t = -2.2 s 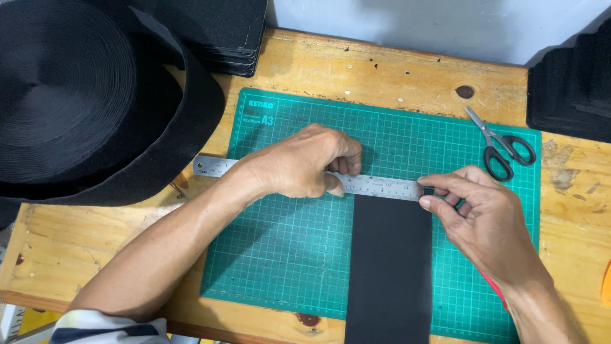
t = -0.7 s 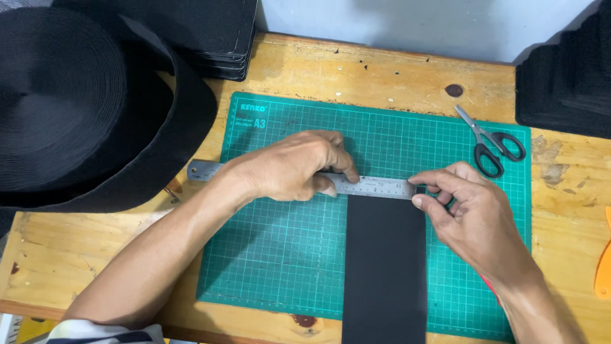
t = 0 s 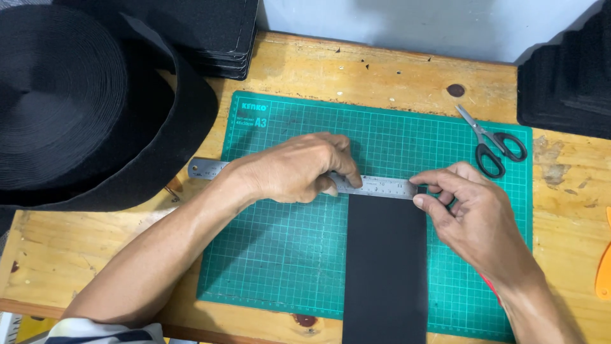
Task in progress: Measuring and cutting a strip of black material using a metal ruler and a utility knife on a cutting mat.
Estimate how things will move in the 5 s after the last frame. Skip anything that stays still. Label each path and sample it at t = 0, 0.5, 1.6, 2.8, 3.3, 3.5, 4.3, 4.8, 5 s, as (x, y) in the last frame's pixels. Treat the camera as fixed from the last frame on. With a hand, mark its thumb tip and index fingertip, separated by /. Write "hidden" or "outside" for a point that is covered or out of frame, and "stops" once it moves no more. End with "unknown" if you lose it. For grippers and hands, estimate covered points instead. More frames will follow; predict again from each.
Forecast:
red utility knife: (491, 287) (491, 287) hidden (600, 179) (572, 146) (604, 124) (594, 124) (540, 126) (541, 122)
left hand: (333, 191)/(357, 186) (334, 187)/(357, 192) (376, 201)/(354, 201) (387, 211)/(401, 200) (384, 209)/(403, 199) (390, 210)/(401, 203) (380, 207)/(417, 198) (389, 206)/(420, 196) (387, 208)/(422, 196)
right hand: (417, 199)/(408, 184) (439, 196)/(418, 188) (408, 221)/(400, 206) (580, 166)/(591, 162) (524, 166)/(531, 146) (516, 164)/outside (519, 109)/(511, 105) (495, 119)/(471, 116) (494, 119)/(476, 106)

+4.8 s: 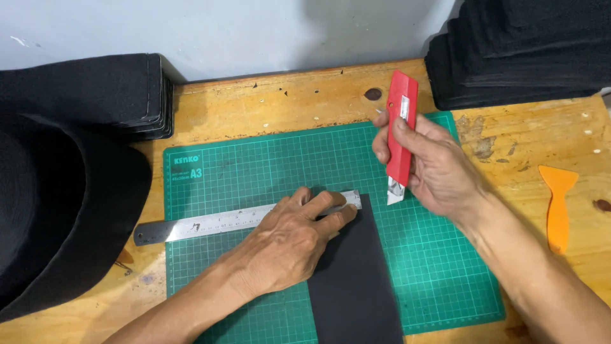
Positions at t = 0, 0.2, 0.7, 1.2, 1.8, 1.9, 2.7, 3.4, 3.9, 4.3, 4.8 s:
red utility knife: (401, 135) (401, 133) (384, 133) (382, 136) (376, 141) (376, 141) (374, 142) (368, 141) (366, 142) (365, 139) (364, 137)
right hand: (396, 120)/(378, 122) (395, 121)/(380, 111) (372, 162)/(361, 108) (367, 170)/(360, 113) (362, 177)/(356, 118) (362, 177)/(357, 117) (359, 181)/(353, 117) (356, 183)/(351, 142) (355, 182)/(349, 142) (354, 180)/(347, 140) (353, 175)/(348, 138)

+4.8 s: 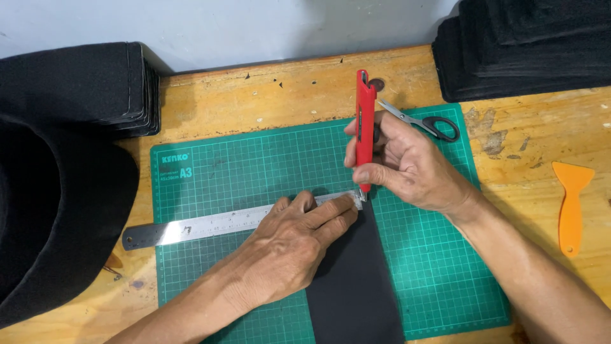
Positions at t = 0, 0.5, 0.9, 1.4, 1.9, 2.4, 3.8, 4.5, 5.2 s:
red utility knife: (365, 134) (362, 132) (364, 131) (370, 138) (367, 138) (365, 136) (371, 138) (369, 137) (382, 121)
right hand: (353, 176)/(347, 135) (352, 173)/(345, 132) (351, 170)/(343, 128) (358, 180)/(346, 136) (355, 180)/(344, 136) (353, 179)/(345, 137) (357, 180)/(347, 139) (353, 181)/(348, 139) (362, 162)/(360, 121)

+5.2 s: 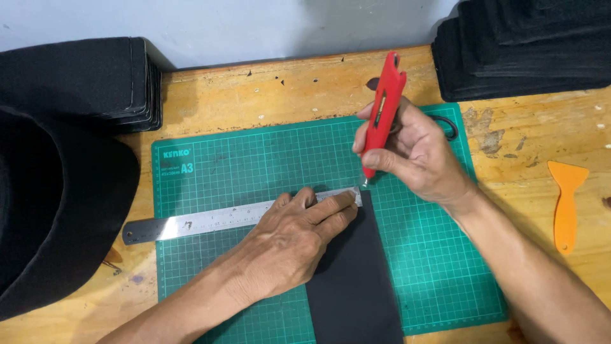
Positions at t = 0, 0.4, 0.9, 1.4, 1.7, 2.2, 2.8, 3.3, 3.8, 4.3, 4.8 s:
metal ruler: (243, 216) (243, 216) (243, 215) (242, 215) (242, 216) (240, 218) (239, 217) (240, 217) (236, 225) (242, 197) (262, 213)
black fabric strip: (348, 279) (348, 279) (348, 279) (348, 279) (348, 279) (348, 279) (348, 279) (348, 279) (346, 278) (334, 252) (332, 217)
red utility knife: (383, 118) (375, 137) (373, 136) (374, 129) (381, 116) (394, 136) (399, 138) stops
left hand: (324, 230)/(356, 206) (327, 229)/(354, 207) (325, 229)/(356, 205) (325, 230)/(356, 206) (327, 228)/(355, 208) (325, 228)/(354, 207) (327, 230)/(356, 207) (304, 218)/(305, 189) (296, 210)/(301, 184) (265, 158)/(285, 154) (265, 164)/(269, 132)
right hand: (363, 158)/(362, 117) (359, 179)/(353, 139) (356, 180)/(353, 139) (355, 173)/(354, 132) (359, 159)/(358, 116) (393, 158)/(389, 124) (368, 203)/(372, 210) (367, 204)/(364, 191) (380, 289)/(384, 275) (357, 255)/(355, 249) (353, 220)/(349, 205)

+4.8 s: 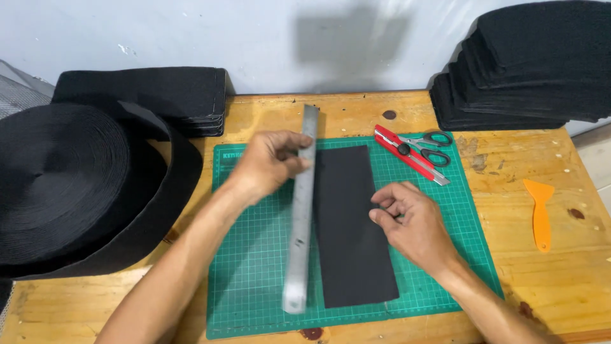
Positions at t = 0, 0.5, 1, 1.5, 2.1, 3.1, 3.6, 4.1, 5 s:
metal ruler: (303, 205) (354, 232) (357, 233) (358, 228) (365, 227) (376, 223) (377, 222) (378, 223) (374, 230)
left hand: (310, 164)/(313, 141) (348, 204)/(343, 167) (351, 224)/(346, 165) (359, 248)/(355, 166) (369, 257)/(358, 165) (389, 256)/(371, 173) (388, 275)/(373, 174) (386, 275)/(373, 177) (381, 259)/(370, 171)
right hand: (377, 213)/(374, 201) (374, 225)/(377, 208) (371, 227)/(371, 209) (387, 318)/(385, 287) (392, 289)/(391, 289) (407, 278)/(405, 277) (402, 274)/(402, 274) (402, 273)/(406, 276) (373, 154)/(368, 140)

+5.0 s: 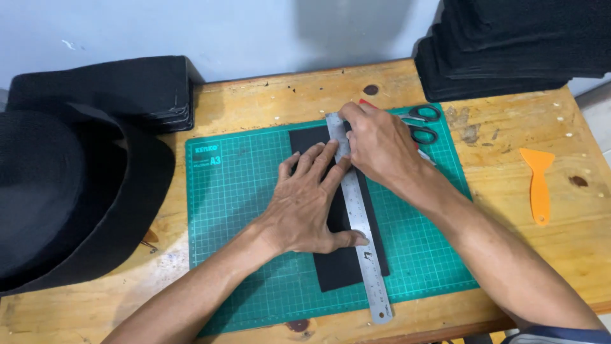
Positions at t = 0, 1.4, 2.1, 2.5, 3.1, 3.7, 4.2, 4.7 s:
left hand: (365, 244)/(349, 153) (363, 231)/(345, 157) (368, 248)/(346, 156) (367, 255)/(347, 156) (368, 254)/(348, 155) (364, 246)/(347, 158) stops
right hand: (353, 134)/(346, 119) (351, 127)/(343, 122) (388, 272)/(390, 264) (383, 261)/(389, 262) (383, 262)/(386, 263) (380, 266)/(386, 271) (358, 139)/(350, 121) (344, 124)/(340, 116)

